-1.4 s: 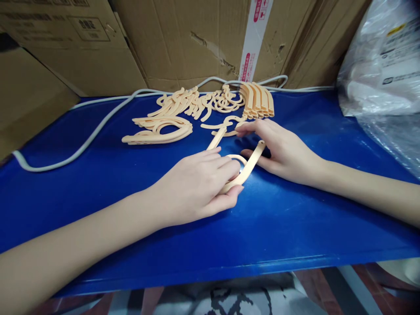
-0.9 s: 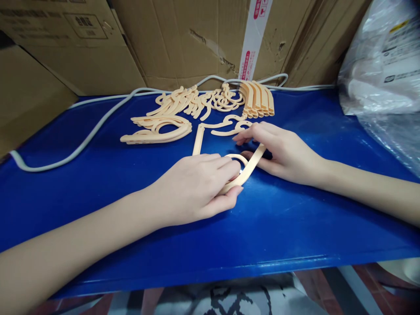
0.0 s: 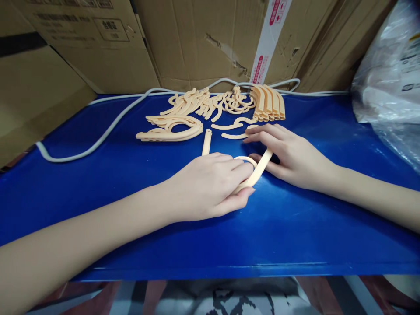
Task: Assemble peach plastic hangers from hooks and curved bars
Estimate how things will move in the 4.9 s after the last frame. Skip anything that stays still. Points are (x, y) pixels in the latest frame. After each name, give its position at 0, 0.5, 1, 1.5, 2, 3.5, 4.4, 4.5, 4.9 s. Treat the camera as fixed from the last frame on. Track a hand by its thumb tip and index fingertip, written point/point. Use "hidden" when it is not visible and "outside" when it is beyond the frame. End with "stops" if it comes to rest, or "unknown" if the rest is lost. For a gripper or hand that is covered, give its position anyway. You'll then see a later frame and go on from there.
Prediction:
peach plastic hanger body with arms: (247, 183) (247, 183) (247, 182) (247, 183) (247, 183) (246, 182) (239, 172) (238, 175) (249, 185)
peach plastic hanger hook: (243, 136) (241, 137) (241, 138) (241, 140) (241, 140) (237, 143) (248, 135) (247, 136) (244, 140)
left hand: (250, 190)/(237, 191) (250, 191)/(238, 191) (250, 190)/(237, 191) (250, 190)/(238, 192) (249, 190)/(237, 191) (248, 191)/(235, 191) (241, 176)/(233, 168) (241, 175)/(235, 168) (268, 197)/(239, 190)
right hand: (253, 158)/(243, 145) (252, 159)/(243, 148) (253, 158)/(243, 150) (254, 158)/(243, 152) (254, 158)/(243, 152) (253, 158)/(242, 154) (264, 150)/(256, 153) (264, 150)/(256, 153) (262, 157)/(255, 161)

